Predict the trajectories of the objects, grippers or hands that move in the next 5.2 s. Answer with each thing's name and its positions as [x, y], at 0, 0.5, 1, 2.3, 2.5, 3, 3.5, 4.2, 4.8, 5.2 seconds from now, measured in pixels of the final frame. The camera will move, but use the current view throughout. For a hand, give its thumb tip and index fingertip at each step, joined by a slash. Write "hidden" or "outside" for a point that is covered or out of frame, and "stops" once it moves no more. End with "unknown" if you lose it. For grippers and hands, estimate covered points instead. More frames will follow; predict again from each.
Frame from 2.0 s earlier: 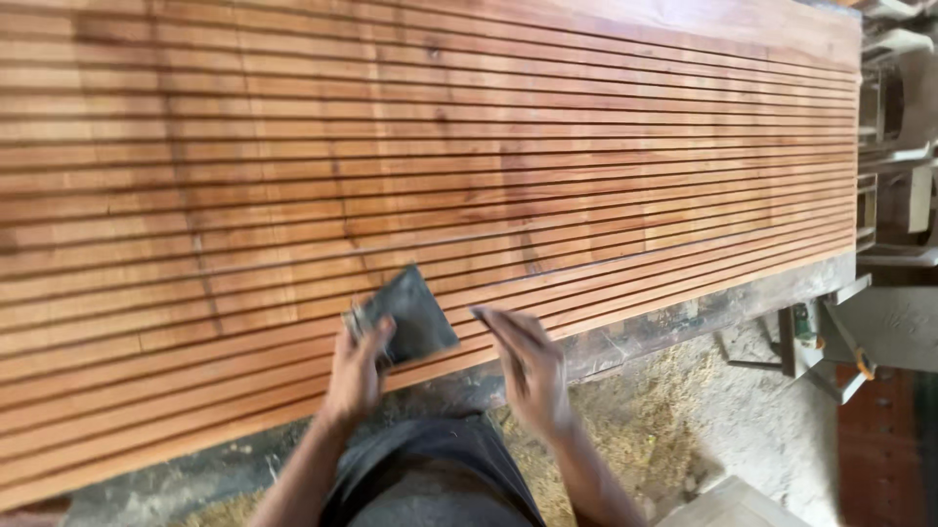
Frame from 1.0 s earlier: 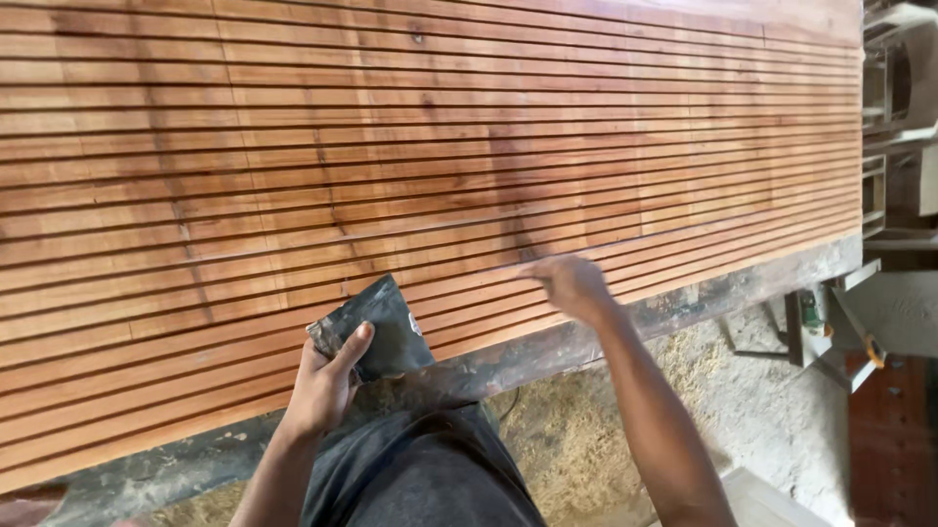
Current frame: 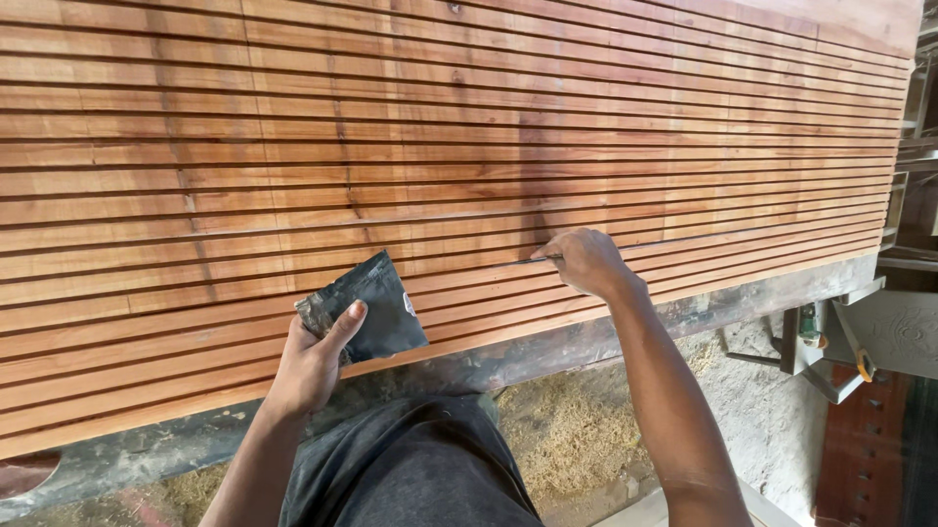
large metal putty scraper: [366, 310] [365, 314] [469, 305] [341, 257] [339, 256] [345, 262] [445, 299] [279, 291] [299, 288] [302, 299]
small metal putty scraper: [539, 259] [548, 263] [533, 323] [511, 274] [507, 275] [502, 272] [523, 317] [516, 278] [506, 263] [531, 275]
left hand: [359, 305]/[373, 306] [356, 310]/[372, 307] [459, 315]/[475, 308] [339, 259]/[339, 253] [336, 259]/[337, 248] [342, 262]/[340, 254] [428, 296]/[441, 287] [273, 290]/[280, 276] [292, 287]/[301, 302] [298, 292]/[308, 298]
right hand: [555, 261]/[533, 260] [556, 259]/[539, 252] [537, 361]/[530, 333] [520, 279]/[506, 262] [519, 283]/[500, 263] [517, 271]/[501, 263] [533, 338]/[522, 303] [532, 286]/[509, 266] [528, 270]/[498, 268] [536, 289]/[526, 271]

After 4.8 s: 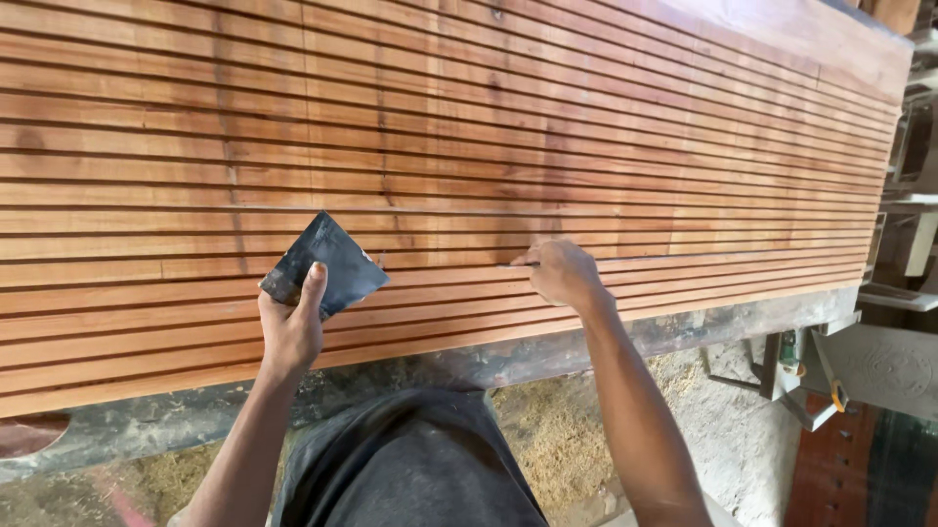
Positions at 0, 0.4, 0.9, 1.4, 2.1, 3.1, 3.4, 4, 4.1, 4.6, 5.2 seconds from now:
large metal putty scraper: [324, 268] [326, 279] [444, 281] [463, 293] [355, 235] [364, 244] [363, 240] [363, 241] [366, 243] [465, 283] [486, 298]
small metal putty scraper: [523, 265] [546, 280] [537, 297] [536, 293] [524, 271] [509, 278] [498, 272] [513, 268] [515, 272] [537, 323] [553, 296]
left hand: [318, 266]/[324, 282] [323, 272]/[330, 279] [436, 283]/[447, 276] [458, 293]/[453, 296] [353, 240]/[349, 229] [365, 247]/[361, 233] [362, 246]/[357, 230] [364, 245]/[362, 231] [364, 244]/[362, 233] [448, 280]/[461, 278] [480, 297]/[476, 298]
right hand: [544, 274]/[515, 270] [551, 293]/[542, 275] [545, 314]/[540, 285] [541, 331]/[513, 307] [535, 282]/[519, 261] [518, 286]/[500, 267] [510, 277]/[495, 266] [524, 274]/[506, 264] [529, 274]/[503, 264] [536, 338]/[524, 305] [556, 335]/[531, 311]

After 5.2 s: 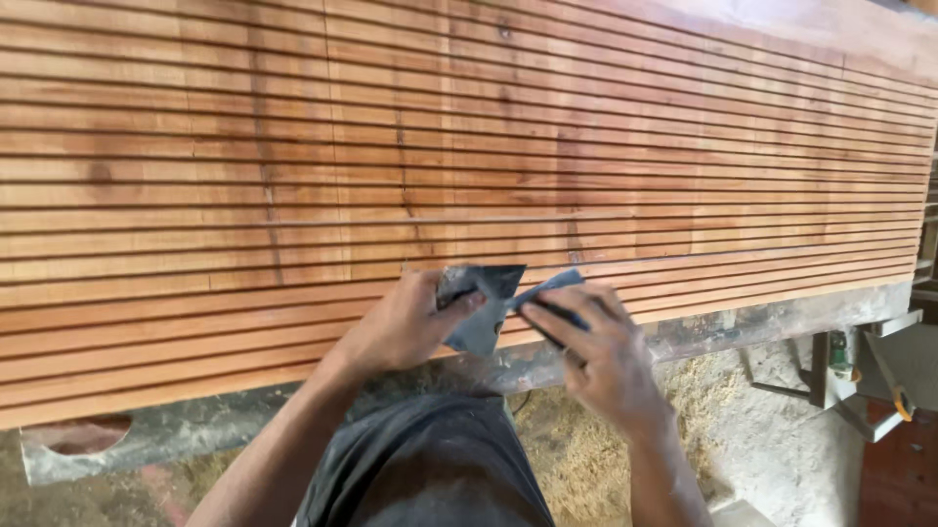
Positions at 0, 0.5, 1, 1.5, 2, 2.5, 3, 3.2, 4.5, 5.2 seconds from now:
large metal putty scraper: [481, 302] [347, 205] [340, 227] [340, 230] [343, 235] [338, 232] [344, 238] [335, 232] [435, 169] [451, 178]
small metal putty scraper: [548, 297] [531, 291] [512, 274] [509, 280] [523, 278] [506, 262] [523, 271] [490, 283] [575, 307] [505, 339]
left hand: [474, 300]/[471, 301] [343, 207]/[353, 212] [337, 232]/[339, 232] [339, 231]/[339, 235] [342, 238]/[341, 241] [341, 236]/[341, 235] [343, 240]/[343, 242] [332, 229]/[337, 225] [432, 174]/[430, 189] [453, 185]/[449, 186]
right hand: [552, 336]/[526, 313] [521, 297]/[505, 280] [527, 289]/[507, 267] [521, 297]/[506, 272] [533, 285]/[511, 273] [529, 262]/[502, 261] [529, 281]/[519, 262] [497, 287]/[487, 271] [566, 307]/[553, 288] [525, 334]/[525, 334]

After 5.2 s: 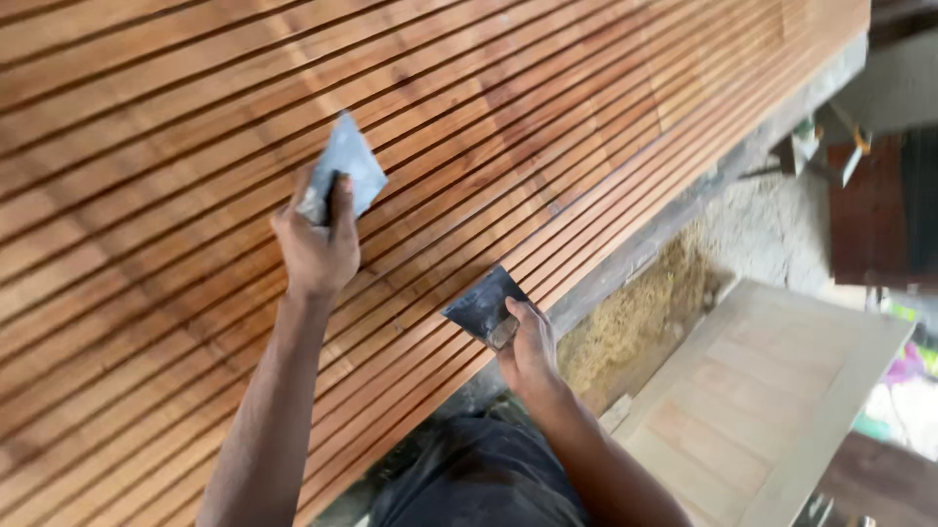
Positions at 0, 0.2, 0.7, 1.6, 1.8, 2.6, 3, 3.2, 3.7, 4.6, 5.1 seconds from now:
large metal putty scraper: [343, 171] [336, 166] [342, 156] [333, 152] [331, 132] [329, 129] [327, 136] [329, 131] [318, 135] [410, 307] [453, 304]
small metal putty scraper: [488, 306] [522, 291] [521, 275] [516, 270] [529, 266] [502, 249] [518, 249] [504, 247] [511, 242] [501, 282] [512, 321]
left hand: [349, 181]/[346, 180] [338, 172]/[335, 178] [339, 161]/[340, 160] [331, 144]/[326, 131] [331, 140]/[332, 148] [332, 134]/[326, 125] [329, 134]/[328, 128] [332, 132]/[328, 123] [322, 144]/[329, 146] [405, 300]/[407, 303] [452, 312]/[447, 304]
right hand: [508, 293]/[508, 292] [537, 295]/[534, 271] [531, 306]/[508, 274] [547, 270]/[510, 270] [539, 272]/[514, 261] [533, 254]/[508, 249] [546, 249]/[514, 241] [531, 249]/[504, 241] [537, 235]/[517, 237] [512, 278]/[498, 264] [536, 350]/[494, 333]

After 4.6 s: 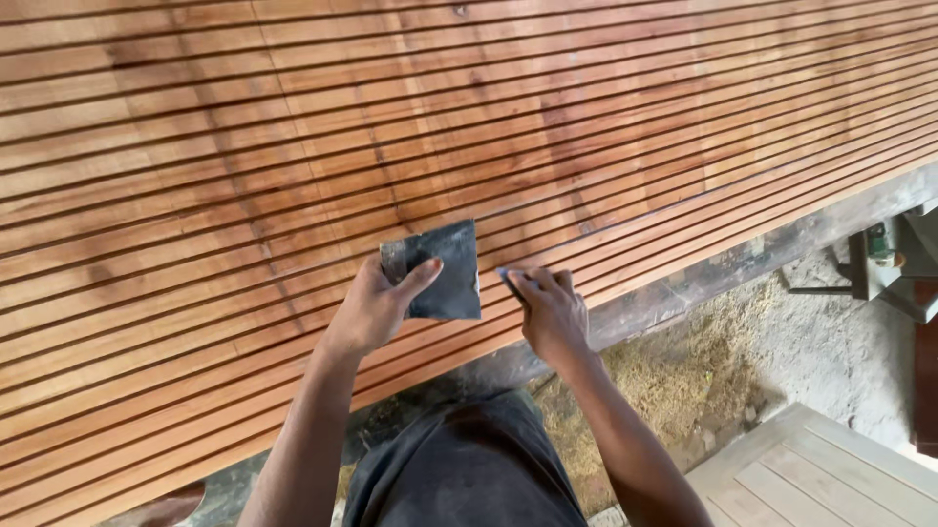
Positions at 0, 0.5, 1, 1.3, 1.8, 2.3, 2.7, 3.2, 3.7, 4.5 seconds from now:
large metal putty scraper: [437, 271] [471, 288] [366, 237] [371, 233] [372, 240] [369, 240] [362, 245] [450, 279] [425, 245] [330, 210]
small metal putty scraper: [514, 288] [520, 309] [530, 268] [524, 273] [525, 275] [507, 273] [518, 243] [527, 287] [522, 308] [504, 260]
left hand: [435, 260]/[434, 271] [470, 291]/[466, 289] [359, 241]/[358, 231] [367, 237]/[367, 233] [370, 246]/[370, 238] [369, 245]/[368, 233] [360, 244]/[369, 252] [441, 273]/[447, 268] [416, 245]/[419, 236] [326, 221]/[328, 223]
right hand: [524, 285]/[514, 272] [539, 340]/[504, 315] [538, 276]/[518, 260] [535, 285]/[517, 262] [536, 281]/[517, 266] [526, 278]/[506, 270] [530, 248]/[514, 244] [527, 314]/[510, 289] [532, 311]/[503, 297] [520, 271]/[502, 256]

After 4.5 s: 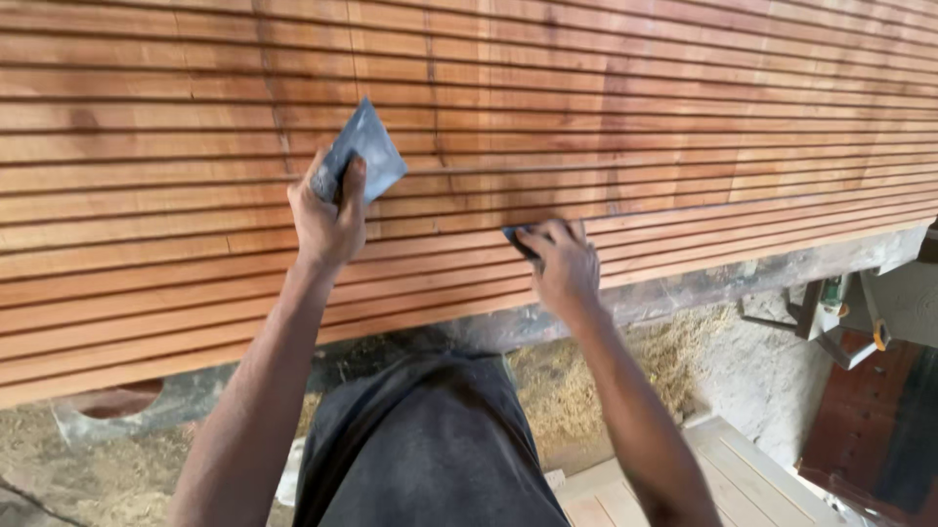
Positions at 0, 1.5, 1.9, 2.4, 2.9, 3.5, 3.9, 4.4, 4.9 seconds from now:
large metal putty scraper: [361, 155] [358, 181] [359, 183] [358, 184] [357, 194] [476, 282] [502, 288] [279, 267] [150, 283]
small metal putty scraper: [522, 242] [518, 260] [513, 246] [511, 260] [525, 253] [550, 290] [568, 270] [526, 292] [452, 147]
left hand: [356, 166]/[355, 169] [358, 181]/[356, 172] [357, 187]/[354, 184] [356, 185]/[355, 176] [352, 197]/[355, 196] [468, 276]/[479, 254] [501, 291]/[493, 291] [268, 280]/[233, 267] [148, 289]/[129, 282]
right hand: [536, 256]/[520, 238] [526, 279]/[508, 246] [537, 249]/[514, 245] [529, 272]/[507, 250] [534, 246]/[518, 243] [538, 318]/[532, 297] [581, 320]/[548, 289] [534, 299]/[513, 284] [484, 143]/[473, 132]

